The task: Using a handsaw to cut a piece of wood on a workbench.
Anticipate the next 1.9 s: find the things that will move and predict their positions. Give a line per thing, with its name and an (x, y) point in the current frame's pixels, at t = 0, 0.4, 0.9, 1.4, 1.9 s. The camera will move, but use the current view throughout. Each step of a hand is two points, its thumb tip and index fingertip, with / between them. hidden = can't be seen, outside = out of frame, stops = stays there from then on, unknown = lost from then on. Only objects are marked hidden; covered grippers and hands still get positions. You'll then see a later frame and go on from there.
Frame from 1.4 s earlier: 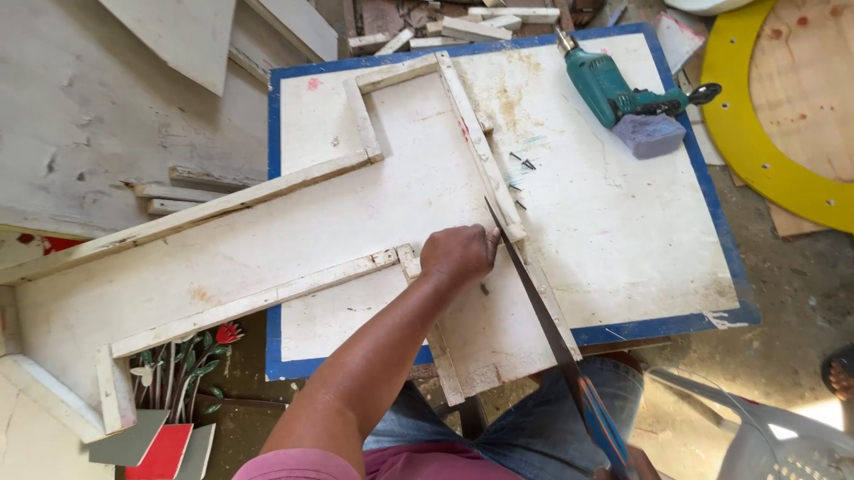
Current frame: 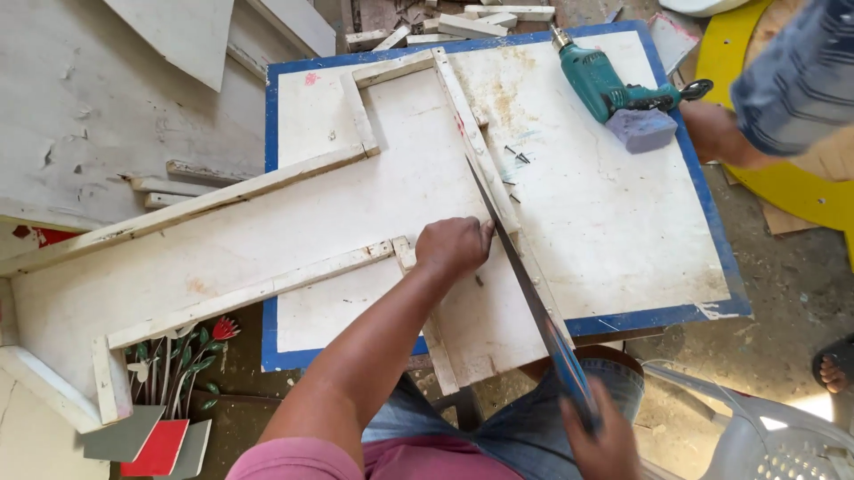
handsaw with blue handle: (535, 300) (502, 236) (556, 347) (487, 205) (536, 292)
right hand: (563, 401)/(569, 388) (525, 328)/(538, 310) (565, 404)/(569, 392) (515, 285)/(521, 286) (567, 399)/(584, 382)

